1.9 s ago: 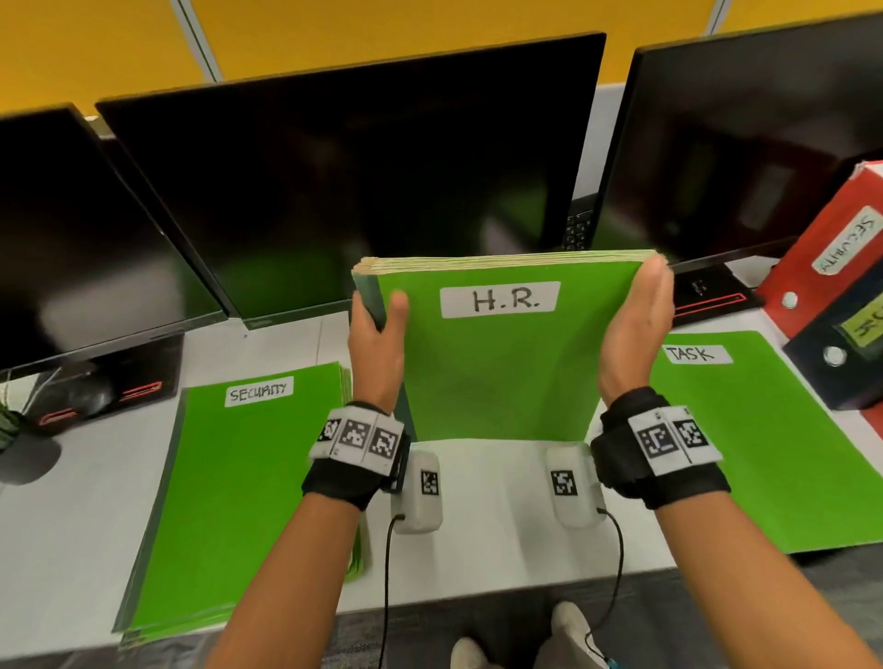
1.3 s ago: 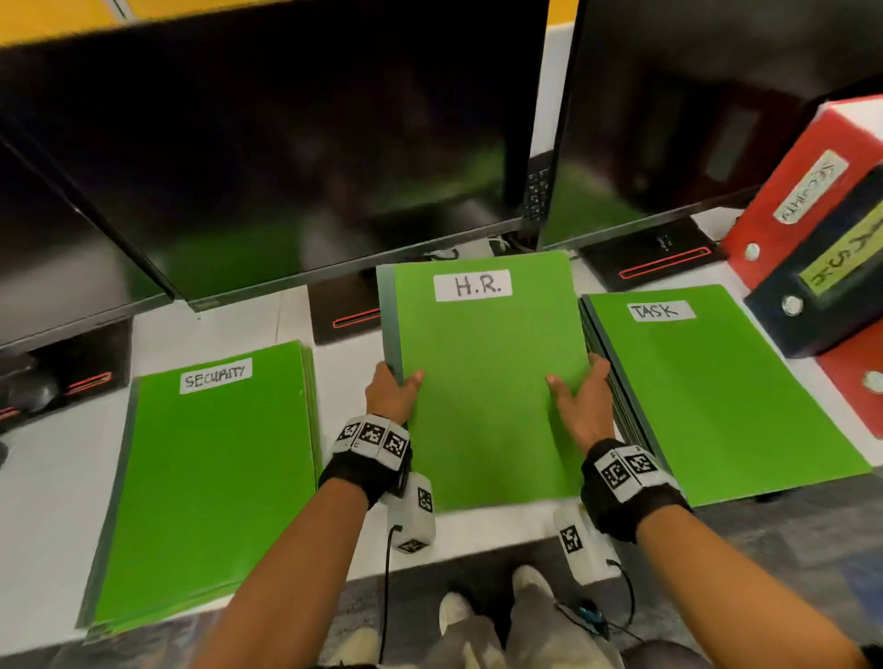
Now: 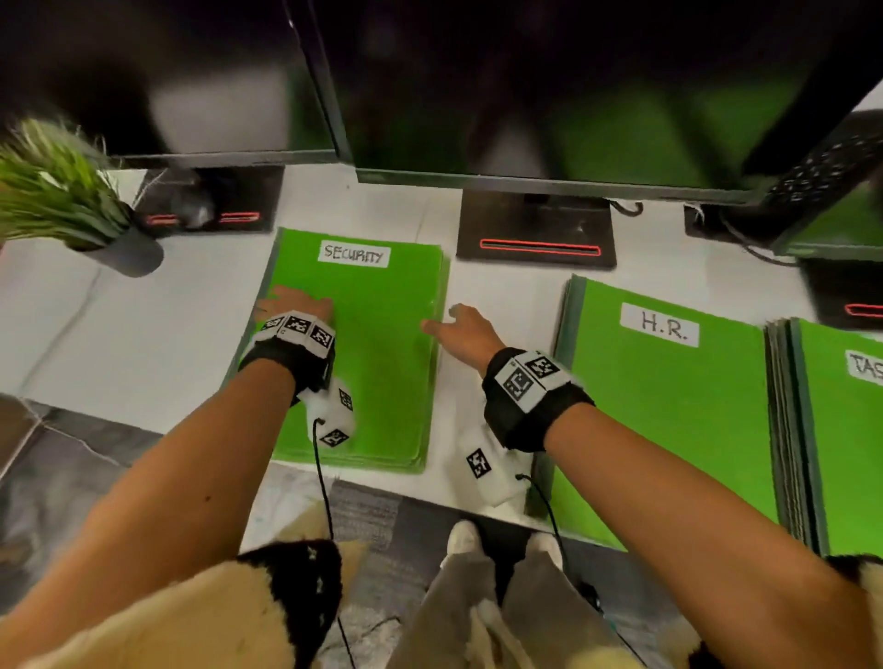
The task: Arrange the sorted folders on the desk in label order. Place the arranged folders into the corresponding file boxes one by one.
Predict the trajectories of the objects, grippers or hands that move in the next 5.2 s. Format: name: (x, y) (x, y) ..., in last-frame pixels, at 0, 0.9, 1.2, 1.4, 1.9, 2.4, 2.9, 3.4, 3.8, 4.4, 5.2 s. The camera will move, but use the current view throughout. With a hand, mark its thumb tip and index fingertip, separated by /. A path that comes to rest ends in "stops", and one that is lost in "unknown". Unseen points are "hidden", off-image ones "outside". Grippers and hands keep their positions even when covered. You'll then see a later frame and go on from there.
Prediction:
green folder stack labeled SECURITY: (352, 345) (416, 240) (407, 252) (407, 253) (423, 250) (617, 180) outside outside outside hidden outside
left hand: (325, 302)/(273, 294) (308, 201)/(321, 217) (260, 94)/(288, 130) (245, 105)/(261, 126) (357, 260)/(311, 241) (494, 185)/(432, 160) (875, 222)/(774, 172) outside/(876, 257) outside unknown
right hand: (426, 320)/(453, 318) (501, 236)/(555, 219) (573, 137)/(572, 155) (595, 139)/(606, 173) (499, 309)/(544, 286) (673, 272)/(717, 246) outside outside outside unknown

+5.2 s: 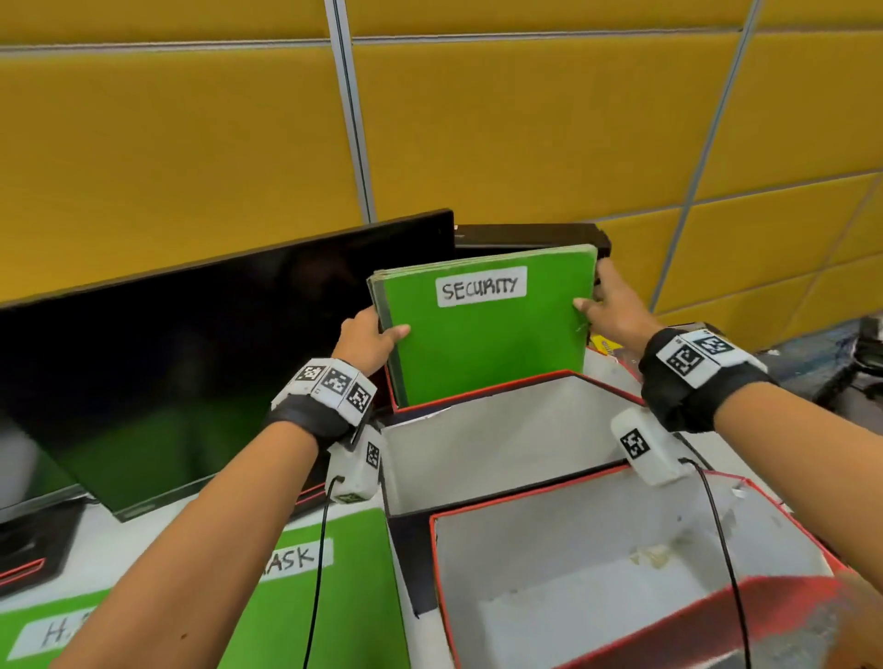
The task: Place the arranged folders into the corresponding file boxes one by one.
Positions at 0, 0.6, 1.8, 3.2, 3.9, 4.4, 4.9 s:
green folder stack labeled SECURITY: (486, 335) (480, 356) (475, 349) (426, 371) stops
green folder stack labeled TASK: (317, 607) (317, 607) (317, 607) outside outside (267, 612) (194, 594)
left hand: (408, 327)/(401, 316) (395, 335)/(406, 297) (398, 343)/(396, 303) (227, 620)/(190, 632) (237, 635)/(207, 643) (169, 522)/(182, 511) (85, 460)/(92, 493)
right hand: (576, 302)/(577, 282) (545, 324)/(562, 280) (505, 327)/(504, 286) (351, 632)/(391, 587) (363, 640)/(436, 630) (325, 554)/(366, 536) (294, 510)/(356, 467)

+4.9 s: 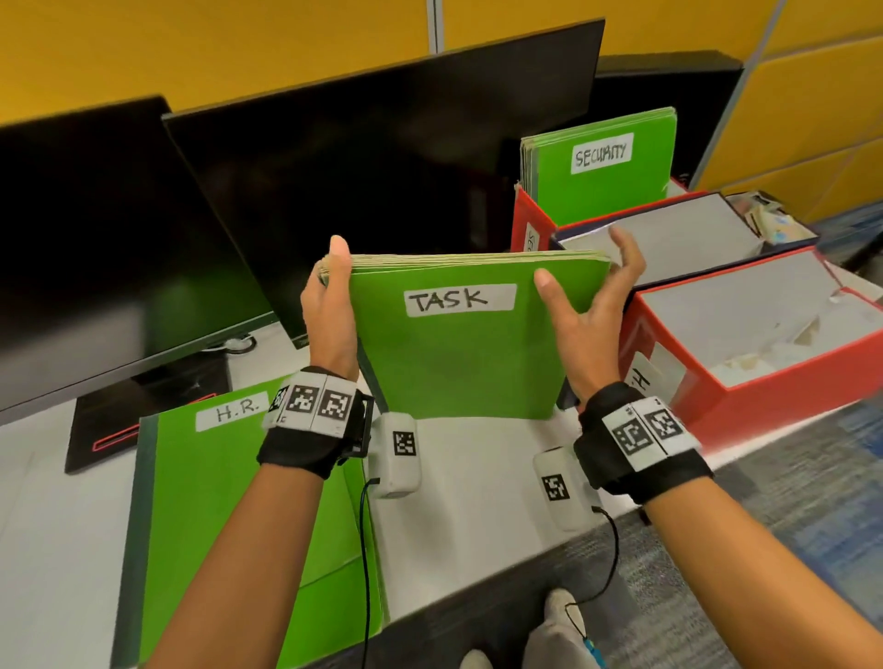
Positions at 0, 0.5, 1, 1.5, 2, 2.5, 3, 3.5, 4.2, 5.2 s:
green folder stack labeled H.R.: (246, 527) (246, 527) (246, 527) (246, 527) (246, 527) (246, 527) (246, 527) (246, 527) (246, 527) (279, 342)
green folder stack labeled TASK: (469, 338) (465, 338) (465, 237) outside (709, 124) (646, 243) (635, 240) (628, 225) stops
left hand: (344, 244)/(360, 270) (395, 315)/(358, 292) (350, 245)/(325, 209) outside (610, 163)/(594, 154) (592, 195)/(564, 183) (592, 199)/(568, 162) (451, 187)/(423, 176) (189, 474)/(114, 485) (200, 386)/(190, 371)
right hand: (539, 274)/(601, 230) (526, 339)/(564, 307) (563, 285)/(603, 246) outside (846, 100)/(871, 52) (741, 188)/(762, 160) (708, 191)/(727, 136) (517, 122)/(517, 87) (313, 410)/(335, 407) (359, 335)/(381, 300)

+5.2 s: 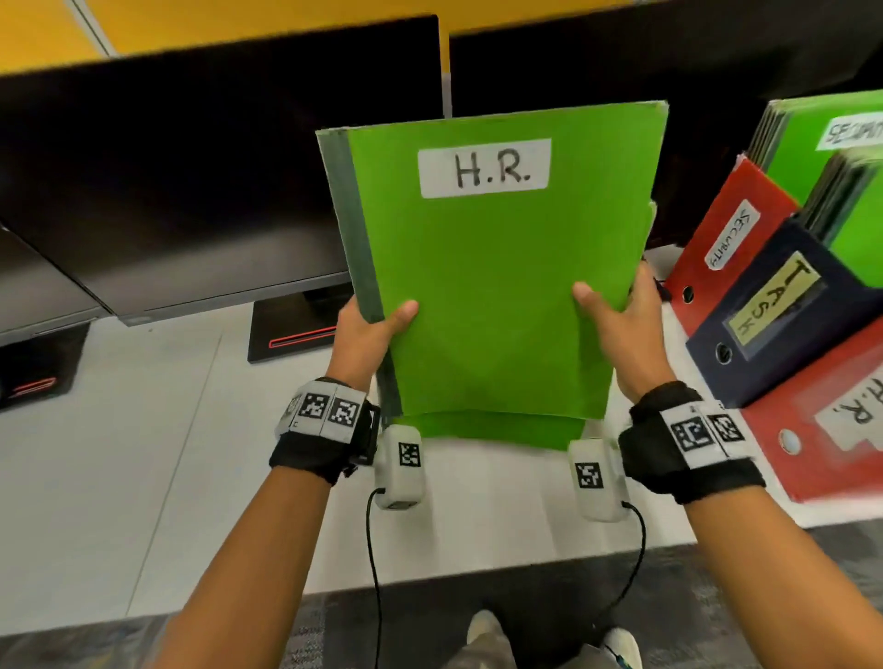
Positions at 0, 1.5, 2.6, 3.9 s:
green folder stack labeled H.R.: (497, 276) (581, 241) outside outside
left hand: (413, 304)/(402, 289) (480, 275)/(450, 245) outside outside
right hand: (577, 283)/(604, 252) (655, 295)/(699, 254) outside outside

